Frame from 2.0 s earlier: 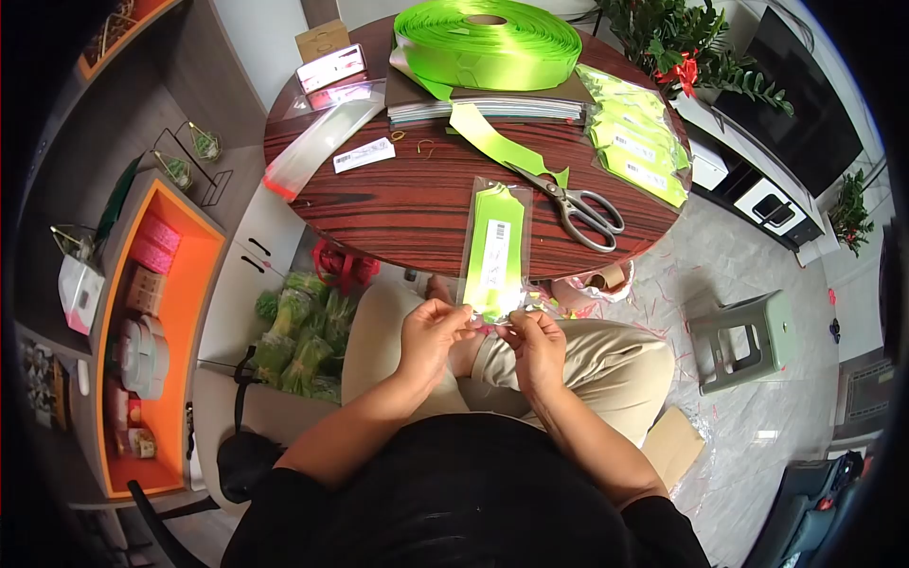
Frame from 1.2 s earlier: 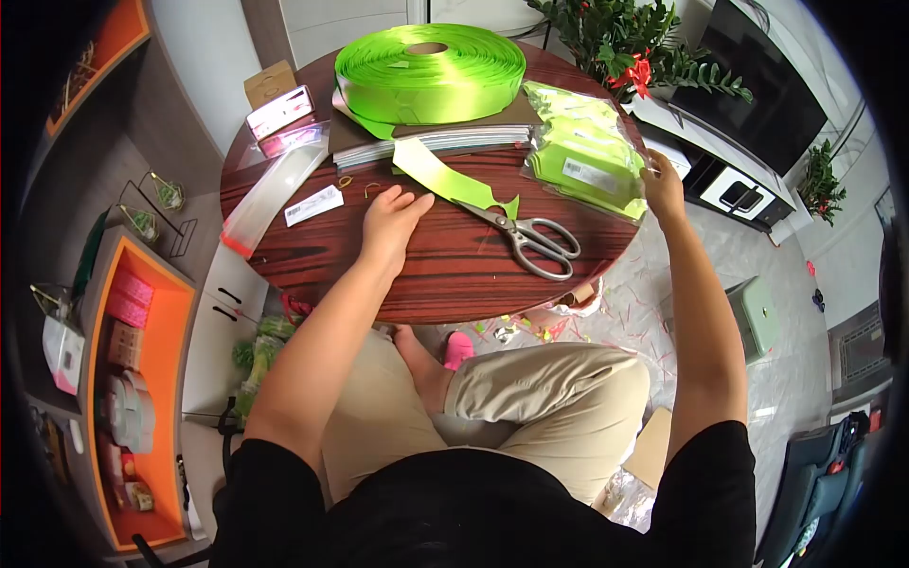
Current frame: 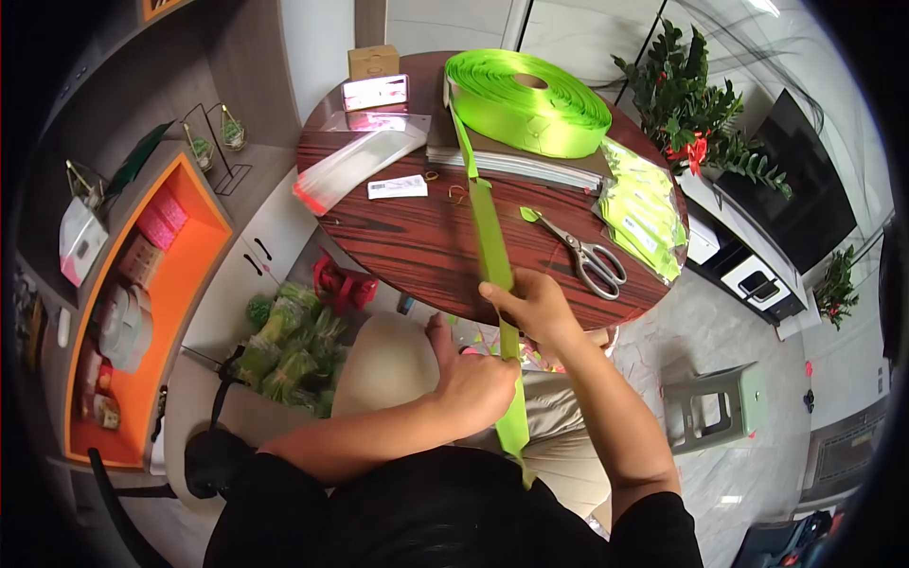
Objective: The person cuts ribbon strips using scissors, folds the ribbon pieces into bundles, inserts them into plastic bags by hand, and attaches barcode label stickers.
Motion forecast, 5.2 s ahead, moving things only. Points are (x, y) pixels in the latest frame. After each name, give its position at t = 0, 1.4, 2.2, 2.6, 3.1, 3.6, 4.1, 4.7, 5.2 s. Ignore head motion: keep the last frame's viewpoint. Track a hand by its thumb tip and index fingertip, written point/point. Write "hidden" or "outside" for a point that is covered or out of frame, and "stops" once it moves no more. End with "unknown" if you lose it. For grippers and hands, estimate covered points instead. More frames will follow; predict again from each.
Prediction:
notched green ribbon strip: (507, 341) (526, 382) (513, 418) (527, 392) (534, 417) (528, 427) (520, 430) (524, 393) (547, 435)
left hand: (516, 384)/(490, 381) (530, 356)/(567, 360) (525, 399)/(539, 404) (504, 363)/(540, 351) (544, 406)/(560, 402) (536, 413)/(550, 412) (526, 409)/(541, 406) (522, 366)/(553, 355) (555, 422)/(567, 409)
right hand: (491, 293)/(494, 291) (539, 447)/(554, 441) (500, 198)/(506, 215) (556, 452)/(560, 459) (532, 288)/(542, 286) (526, 279)/(531, 282) (496, 200)/(505, 214) (543, 450)/(546, 454) (494, 203)/(506, 215)

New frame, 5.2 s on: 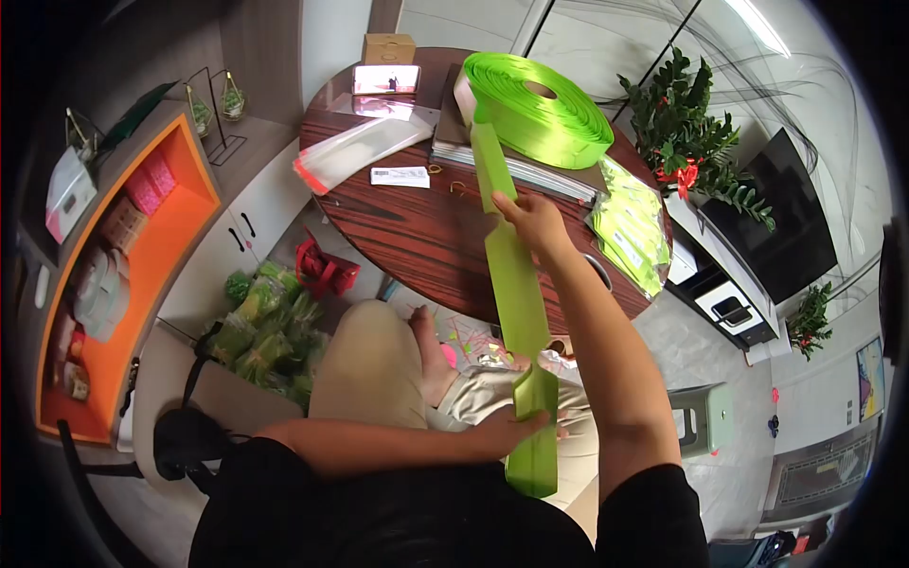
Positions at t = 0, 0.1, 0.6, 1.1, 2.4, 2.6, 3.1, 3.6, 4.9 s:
metal scissors: (595, 268) (595, 268) (595, 268) (595, 268) (595, 268) (595, 268) (595, 268) (599, 269) (547, 317)
notched green ribbon strip: (534, 430) (525, 429) (520, 393) (528, 421) (533, 367) (530, 363) (526, 353) (481, 383) (433, 374)
left hand: (542, 419)/(551, 407) (534, 412)/(549, 408) (500, 352)/(535, 356) (542, 406)/(558, 403) (558, 385)/(570, 352) (556, 390)/(565, 359) (552, 374)/(568, 348) (497, 362)/(511, 361) (430, 456)/(463, 430)
right hand: (501, 202)/(508, 216) (496, 195)/(500, 208) (538, 446)/(538, 452) (543, 269)/(546, 281) (549, 408)/(534, 404) (537, 411)/(524, 416) (540, 414)/(525, 426) (595, 295)/(606, 280) (562, 335)/(536, 337)

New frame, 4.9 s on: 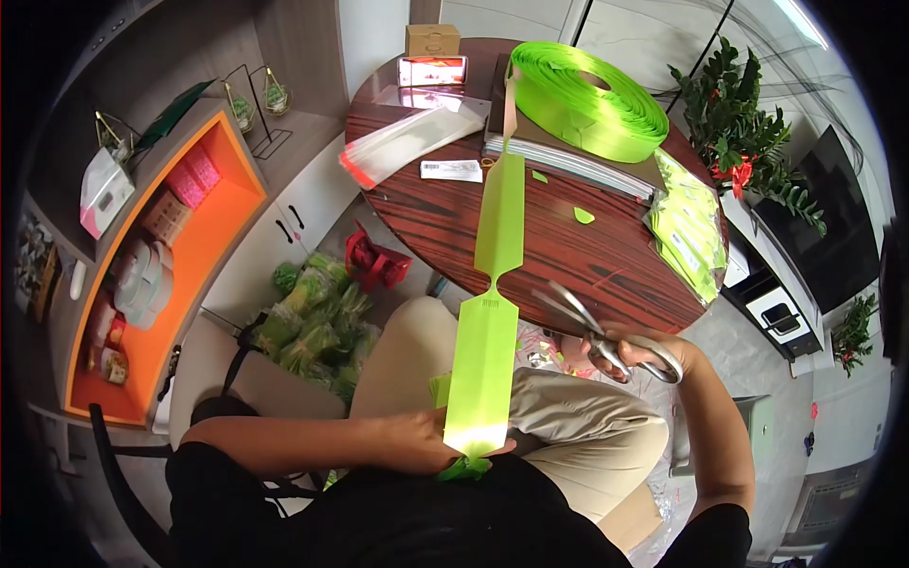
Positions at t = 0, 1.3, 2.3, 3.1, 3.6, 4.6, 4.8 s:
metal scissors: (608, 338) (572, 323) (551, 313) (620, 279) (632, 281) stops
notched green ribbon strip: (480, 381) (482, 380) (476, 379) (494, 425) (540, 412) (558, 417) (562, 413)
left hand: (470, 464)/(506, 440) (452, 455)/(496, 441) (456, 455)/(505, 435) (473, 456)/(484, 451) (564, 403)/(580, 420) (569, 414)/(579, 403) (546, 413)/(551, 409)
right hand: (618, 348)/(591, 347) (573, 338)/(554, 336) (548, 338)/(528, 326) (615, 293)/(620, 274) (637, 295)/(578, 317) (589, 390)/(589, 376) (613, 387)/(613, 378)

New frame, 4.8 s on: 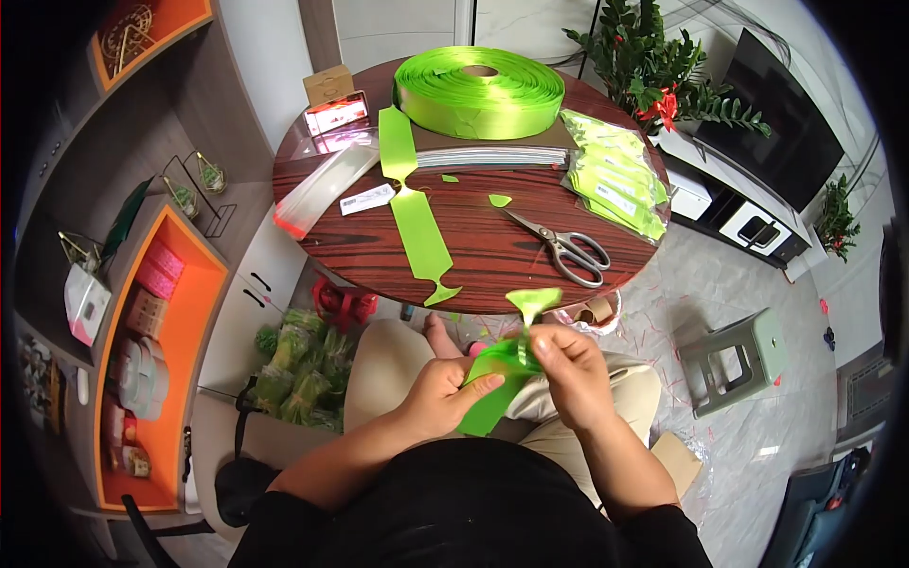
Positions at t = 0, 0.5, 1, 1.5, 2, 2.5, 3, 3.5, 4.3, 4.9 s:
notched green ribbon strip: (496, 386) (522, 453) (494, 418) (458, 340) (456, 332) (514, 301) (495, 310) (487, 322) (473, 333) (473, 338)
white barcode label: (366, 199) (366, 199) (366, 199) (366, 199) (366, 199) (374, 197) (375, 201) (372, 219) stops
left hand: (489, 390)/(496, 386) (509, 444)/(542, 418) (496, 419)/(505, 411) (451, 301)/(480, 288) (432, 293)/(458, 287) (356, 202)/(356, 194) (362, 206)/(360, 207) (358, 224)/(355, 222) stops
right hand: (525, 348)/(523, 339) (545, 419)/(536, 405) (527, 395)/(522, 360) (496, 348)/(505, 301) (505, 380)/(482, 349) (543, 348)/(539, 324) (528, 359)/(523, 336) (521, 367)/(514, 344) (511, 375)/(502, 350) (510, 380)/(501, 356)

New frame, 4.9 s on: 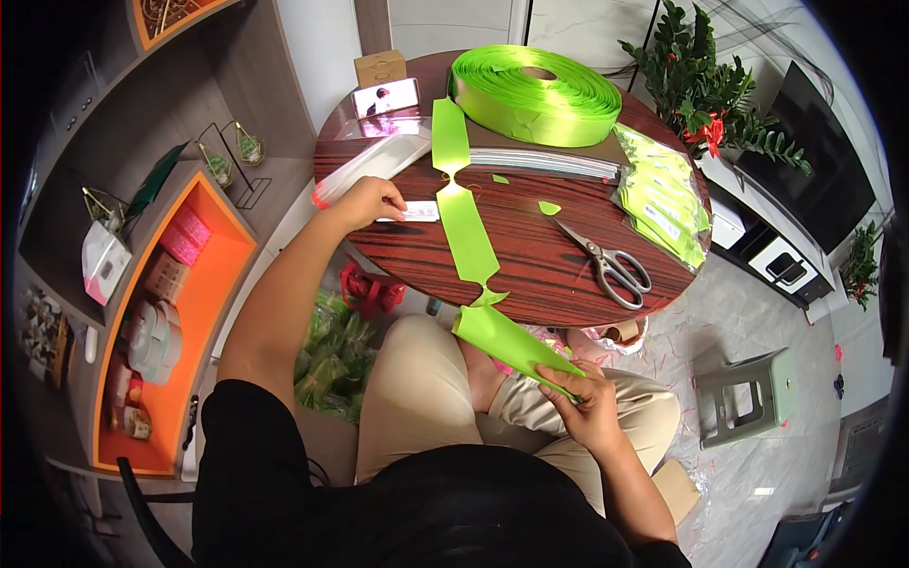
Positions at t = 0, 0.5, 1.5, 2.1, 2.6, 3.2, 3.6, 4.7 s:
notched green ribbon strip: (514, 348) (509, 341) (515, 332) (500, 283) (533, 293) (511, 346) (532, 325) (498, 330)
white barcode label: (416, 212) (416, 191) (520, 334) (529, 313) (536, 293) (513, 347) (542, 333) (501, 313)
clear plastic bag: (372, 165) (372, 165) (373, 167) (540, 291) (482, 301) (442, 269) (474, 272) (483, 294)
left hand: (398, 218)/(399, 211) (403, 198)/(405, 192) (351, 197)/(351, 193) (487, 360)/(496, 335) (484, 331)/(501, 337) (446, 278)/(466, 277) (491, 344)/(505, 340) (517, 326)/(538, 315)
right hand: (545, 395)/(541, 371) (543, 394)/(534, 363) (551, 388)/(542, 363) (535, 326)/(528, 317) (564, 359)/(560, 339) (548, 406)/(541, 379) (560, 397)/(561, 368) (547, 402)/(547, 375)

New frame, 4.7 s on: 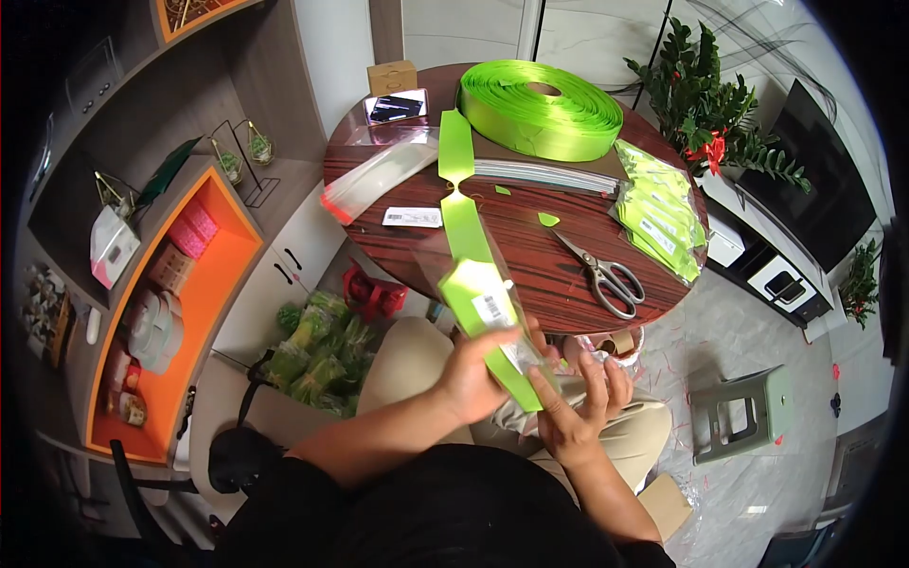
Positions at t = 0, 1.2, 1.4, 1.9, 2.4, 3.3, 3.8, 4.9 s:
notched green ribbon strip: (493, 329) (533, 289) (541, 287) (536, 288) (525, 285) (541, 306) (546, 312) (648, 245)
white barcode label: (496, 312) (543, 282) (549, 282) (543, 283) (531, 279) (552, 300) (559, 304) (636, 240)
clear plastic bag: (480, 295) (533, 305) (543, 298) (536, 292) (526, 293) (543, 306) (545, 311) (648, 245)
left hand: (510, 325)/(531, 316) (537, 316)/(552, 322) (522, 331)/(525, 344) (518, 339)/(518, 352) (486, 347)/(488, 336) (511, 360)/(507, 361) (517, 358)/(520, 354) (479, 318)/(487, 302)
right hand: (536, 399)/(538, 372) (558, 353)/(575, 343) (561, 332)/(576, 331) (532, 380)/(538, 371) (640, 360)/(642, 342) (559, 354)/(559, 374) (582, 354)/(585, 340) (699, 330)/(688, 327)

